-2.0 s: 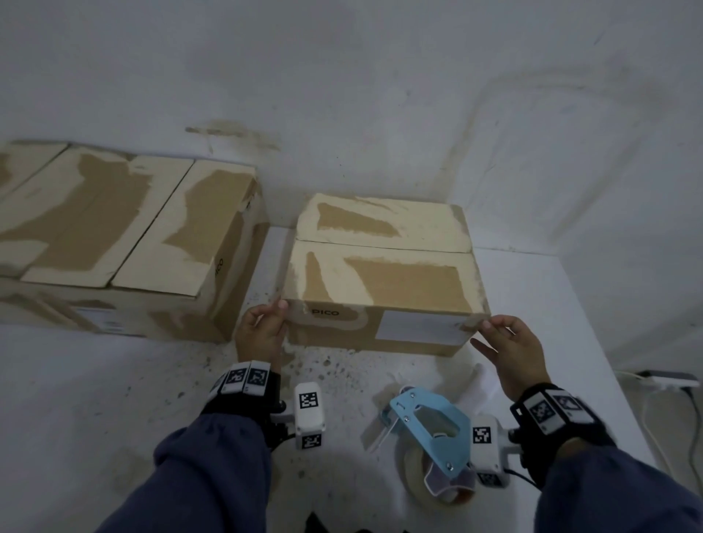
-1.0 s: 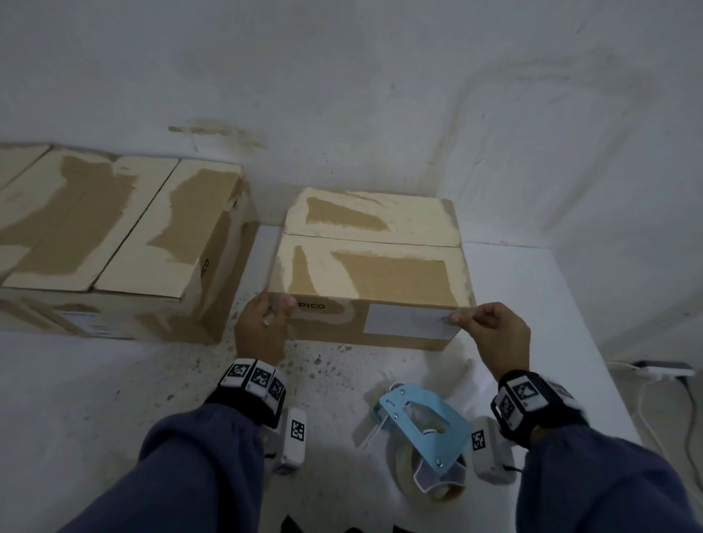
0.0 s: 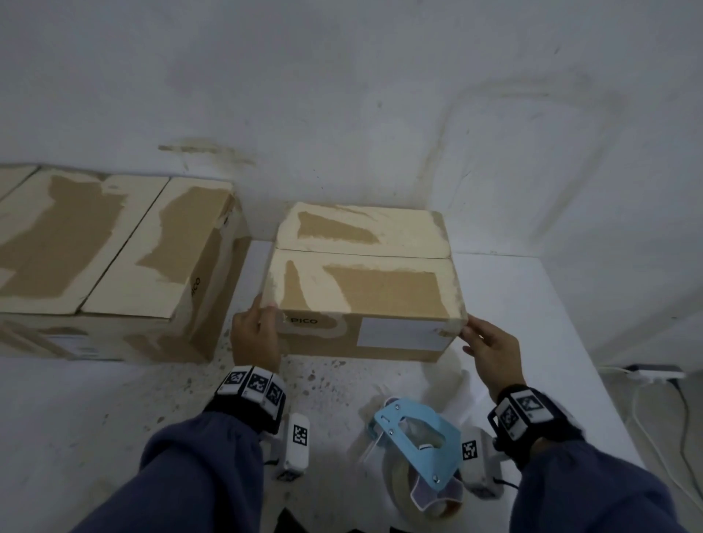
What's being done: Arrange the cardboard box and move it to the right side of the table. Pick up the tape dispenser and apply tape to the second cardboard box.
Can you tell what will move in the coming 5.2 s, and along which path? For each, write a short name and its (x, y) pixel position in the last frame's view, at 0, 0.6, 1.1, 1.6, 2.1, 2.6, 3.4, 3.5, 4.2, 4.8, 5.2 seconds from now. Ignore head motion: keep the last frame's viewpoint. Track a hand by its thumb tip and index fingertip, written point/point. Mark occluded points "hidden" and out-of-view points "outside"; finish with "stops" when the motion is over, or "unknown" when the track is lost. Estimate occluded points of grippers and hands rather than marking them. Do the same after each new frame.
cardboard box with torn patches: (365, 282) (365, 282) (365, 282) (363, 284) (361, 283) (388, 289) (469, 277) (467, 276) (486, 269) stops
cardboard box with torn patches: (126, 266) (126, 266) (126, 266) (126, 266) (126, 266) (126, 266) (126, 266) (126, 266) (126, 266) (182, 278) (223, 286)
left hand: (267, 306)/(279, 314) (357, 266)/(338, 240) (318, 266)/(295, 237) (285, 249)/(282, 234) (319, 270)/(298, 243) (347, 334)/(339, 261) (465, 312)/(451, 248) (466, 312)/(450, 249) (225, 299)/(211, 252) (154, 339)/(157, 269) (253, 350)/(242, 291)
right hand: (465, 329)/(460, 313) (359, 270)/(359, 245) (399, 274)/(418, 246) (434, 261)/(448, 241) (412, 272)/(421, 267) (420, 370)/(421, 299) (527, 318)/(526, 262) (523, 318)/(526, 261) (238, 313)/(238, 273) (198, 322)/(180, 292) (305, 331)/(288, 308)

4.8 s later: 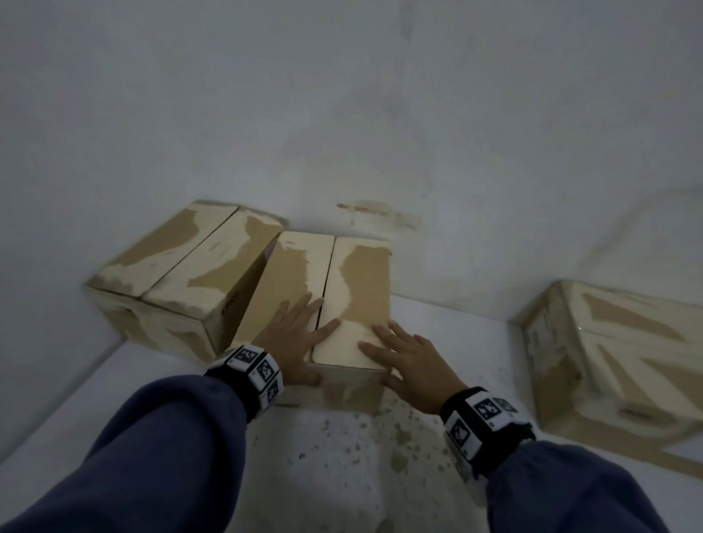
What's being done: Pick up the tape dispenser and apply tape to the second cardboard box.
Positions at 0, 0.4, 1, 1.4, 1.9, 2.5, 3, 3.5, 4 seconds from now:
cardboard box with torn patches: (319, 316) (358, 332) (364, 375) (381, 404) (413, 422) stops
blue tape dispenser: outside outside outside (572, 490) (653, 355) (475, 319) (420, 320) (417, 328) (410, 331)
left hand: (328, 378)/(336, 312) (420, 412)/(410, 349) (492, 475)/(463, 402) (504, 518)/(480, 433) (483, 329)/(476, 366) (393, 320)/(396, 320) (310, 303)/(300, 296) (328, 323)/(327, 331) (358, 329)/(351, 310)
right hand: (373, 371)/(357, 338) (475, 405)/(454, 376) outside/(594, 518) outside/(611, 514) (682, 485)/(647, 444) (470, 395)/(485, 395) (424, 375)/(439, 392) (419, 378)/(429, 390) (416, 380)/(424, 389)

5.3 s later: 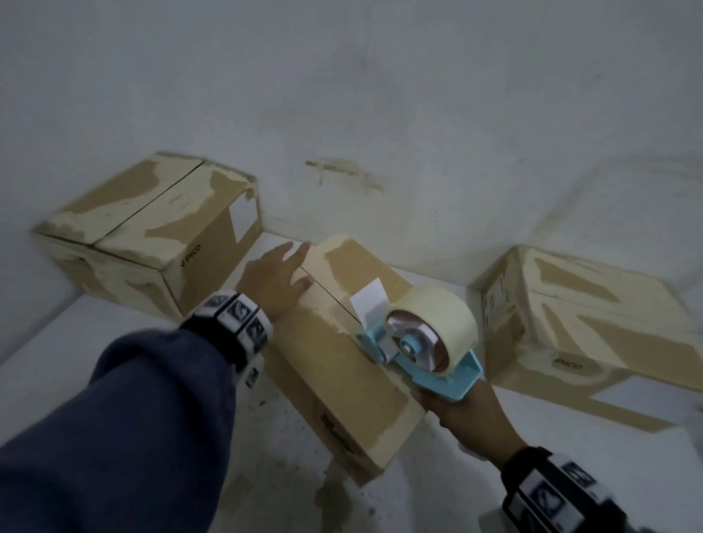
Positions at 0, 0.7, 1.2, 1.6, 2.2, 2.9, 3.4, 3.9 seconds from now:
cardboard box with torn patches: (341, 346) (305, 297) (320, 301) (328, 303) (337, 299) (348, 307) (370, 315) (354, 307)
blue tape dispenser: (423, 346) (372, 293) (411, 341) (436, 358) (424, 366) (492, 327) (450, 280) (394, 274)
left hand: (315, 278)/(306, 242) (363, 355)/(320, 304) (364, 361)/(372, 314) (362, 364)/(371, 315) (373, 336)/(360, 295) (380, 354)/(369, 301) (340, 313)/(357, 280) (334, 271)/(346, 290)
right hand: (415, 394)/(420, 390) (372, 344)/(383, 346) (428, 406)/(430, 394) (441, 423)/(447, 404) (429, 430)/(436, 419) (476, 384)/(497, 388) (437, 341)/(455, 343) (392, 335)/(404, 330)

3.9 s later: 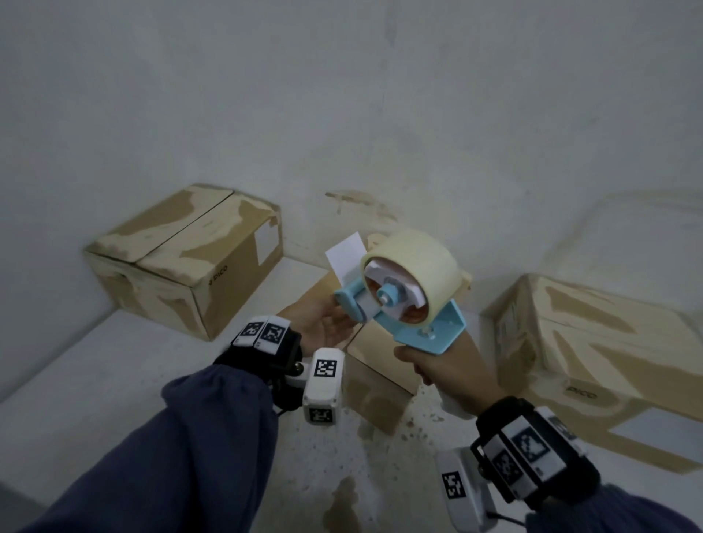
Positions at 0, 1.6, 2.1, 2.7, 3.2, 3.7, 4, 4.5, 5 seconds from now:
cardboard box with torn patches: (373, 341) (373, 341) (373, 341) (390, 339) (394, 336) (397, 334) (393, 324) (384, 321) (370, 325)
blue tape dispenser: (402, 295) (396, 348) (375, 338) (475, 412) (465, 412) (479, 418) (459, 415) (460, 414) (495, 380)
left hand: (347, 292)/(357, 310) (280, 320)/(271, 326) (321, 338)/(306, 299) (353, 349)/(302, 296) (391, 379)/(377, 335) (413, 392)/(376, 338) (404, 389)/(375, 336) (398, 412)/(378, 389) (380, 402)/(363, 360)
right hand: (399, 352)/(411, 347) (392, 394)/(397, 384) (380, 393)/(387, 392) (484, 474)/(496, 464) (478, 473)/(485, 452) (496, 483)/(504, 471) (476, 478)/(485, 466) (468, 475)/(483, 473) (490, 445)/(508, 447)

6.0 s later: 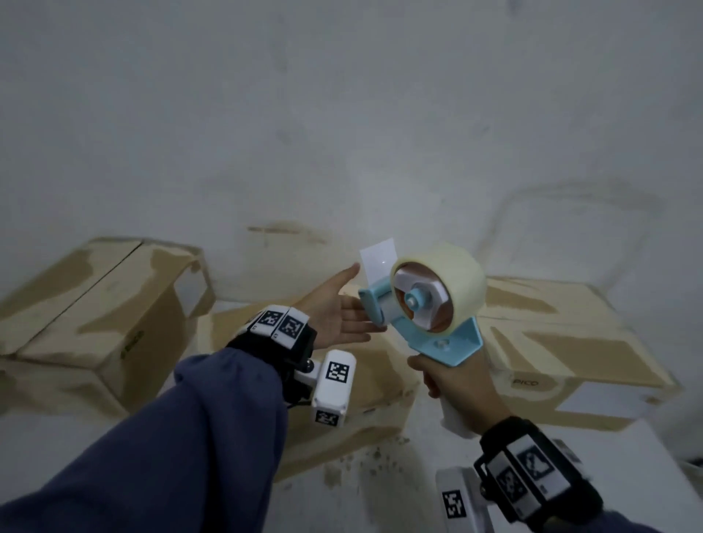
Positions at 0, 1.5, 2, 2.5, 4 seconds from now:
blue tape dispenser: (426, 304) hidden hidden (422, 335) (463, 365)

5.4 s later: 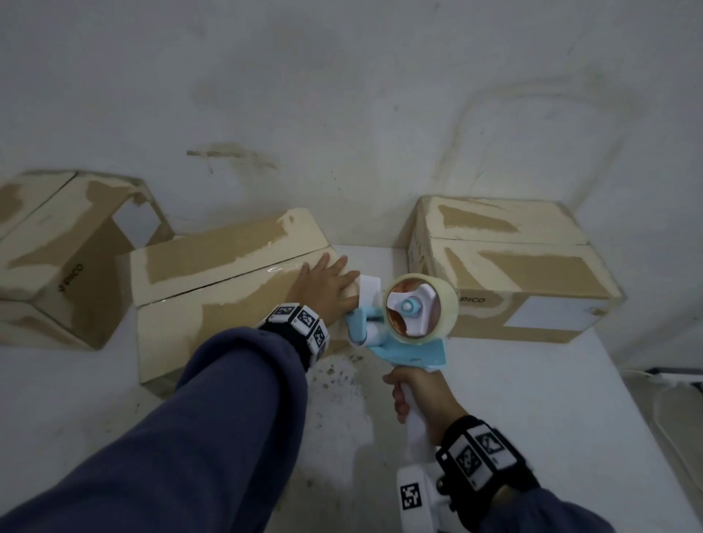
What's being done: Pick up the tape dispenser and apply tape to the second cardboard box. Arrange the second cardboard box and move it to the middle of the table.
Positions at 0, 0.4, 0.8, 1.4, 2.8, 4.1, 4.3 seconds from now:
cardboard box with torn patches: (233, 291) (233, 291) (241, 296) (264, 278) (269, 303) (286, 307) (286, 307)
blue tape dispenser: (406, 324) (414, 345) (400, 402) (398, 416) stops
left hand: (357, 295)/(358, 268) (365, 298)/(358, 268) (366, 302)/(355, 263) (371, 322)/(363, 264) (163, 303)/(163, 279) (188, 227)/(189, 248) (186, 229)/(185, 209)
right hand: (387, 386)/(399, 384) (398, 406)/(409, 404) (431, 439)/(429, 409) (438, 412)/(406, 378) (367, 306)/(362, 293) (358, 230)/(348, 231) (354, 233)/(343, 226)

